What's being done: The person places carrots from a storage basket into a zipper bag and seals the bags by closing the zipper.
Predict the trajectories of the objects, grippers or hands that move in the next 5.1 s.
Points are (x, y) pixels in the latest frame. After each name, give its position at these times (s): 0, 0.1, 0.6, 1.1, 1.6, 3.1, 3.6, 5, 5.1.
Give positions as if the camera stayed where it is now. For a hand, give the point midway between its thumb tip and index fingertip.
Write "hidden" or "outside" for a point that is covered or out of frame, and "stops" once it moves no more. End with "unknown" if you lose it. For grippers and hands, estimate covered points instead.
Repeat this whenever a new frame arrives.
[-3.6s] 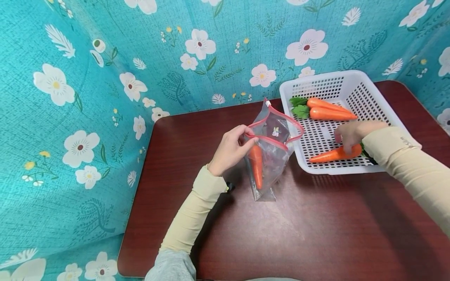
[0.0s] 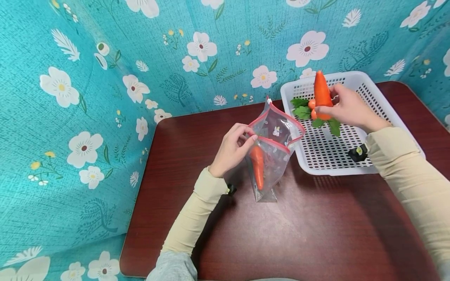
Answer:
orange carrot with green leaves: (323, 96) (324, 94) (330, 79) (329, 72) (318, 72) (280, 113) (278, 120) (265, 152) (265, 152)
right hand: (324, 101) (325, 99) (327, 88) (324, 82) (313, 82) (283, 115) (283, 121) (298, 117) (299, 116)

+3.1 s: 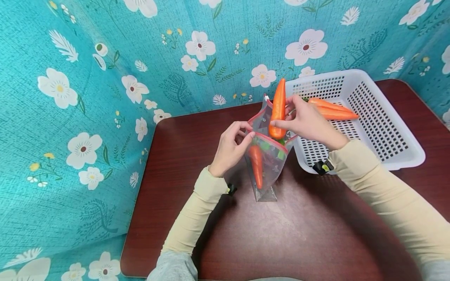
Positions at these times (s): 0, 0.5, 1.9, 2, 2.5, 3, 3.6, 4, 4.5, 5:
orange carrot with green leaves: (278, 112) (277, 119) (264, 152) stops
orange carrot with green leaves: (333, 114) (333, 114) (333, 114) (333, 114) (333, 114) (333, 114) (333, 114) (333, 114) (333, 114) (323, 114)
right hand: (282, 114) (281, 120) (297, 116) (298, 115) (302, 114) (305, 111) (315, 96) (319, 93) (321, 100) (321, 109)

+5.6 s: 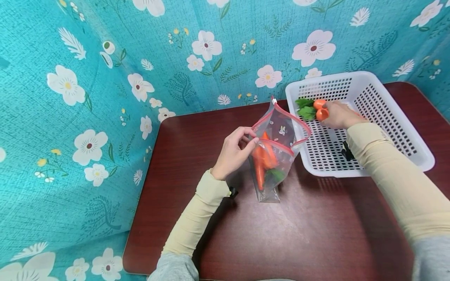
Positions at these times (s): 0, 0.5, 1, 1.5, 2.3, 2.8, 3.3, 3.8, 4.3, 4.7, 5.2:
orange carrot with green leaves: (333, 116) (333, 117) (331, 129) (329, 138) (330, 140) (330, 141) (330, 141) (330, 137) (332, 134) (335, 129) (330, 116)
right hand: (329, 114) (328, 116) (325, 127) (322, 134) (321, 135) (320, 134) (320, 135) (320, 131) (322, 125) (322, 121) (323, 111)

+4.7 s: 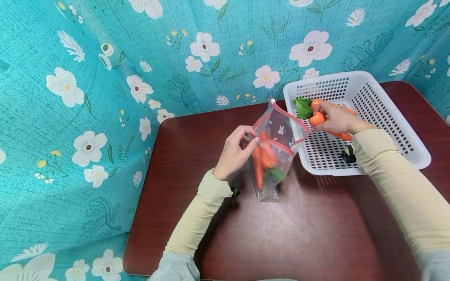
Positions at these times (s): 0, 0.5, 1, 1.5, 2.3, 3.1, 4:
orange carrot with green leaves: (331, 128) (326, 115) (325, 112) (322, 104) (322, 91) (305, 98) (286, 118)
right hand: (319, 120) (321, 110) (324, 99) (324, 86) (334, 69) (316, 78) (292, 96)

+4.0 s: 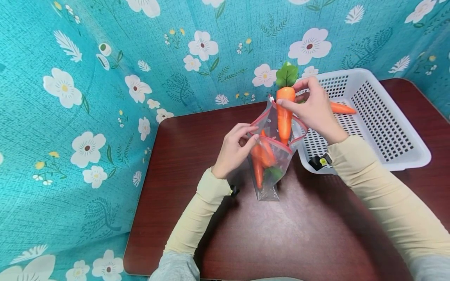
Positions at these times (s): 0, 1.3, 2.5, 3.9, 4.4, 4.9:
orange carrot with green leaves: (285, 117) (283, 130) (270, 151) stops
right hand: (291, 94) (287, 114) (293, 112) (291, 116) (298, 116) (299, 117)

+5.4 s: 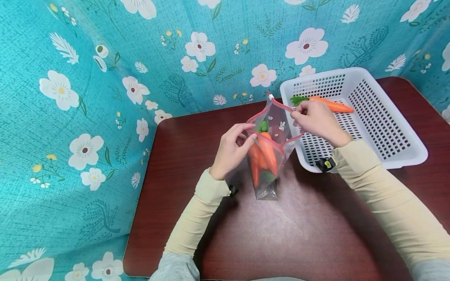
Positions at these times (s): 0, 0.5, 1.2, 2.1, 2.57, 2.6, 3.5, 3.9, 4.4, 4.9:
orange carrot with green leaves: (333, 106) (333, 106) (333, 106) (333, 106) (318, 102) (317, 102) (315, 105) (316, 111) (319, 117) (319, 122)
right hand: (300, 116) (302, 117) (311, 103) (324, 93) (321, 102) (320, 103) (320, 105) (320, 107) (320, 115) (318, 118)

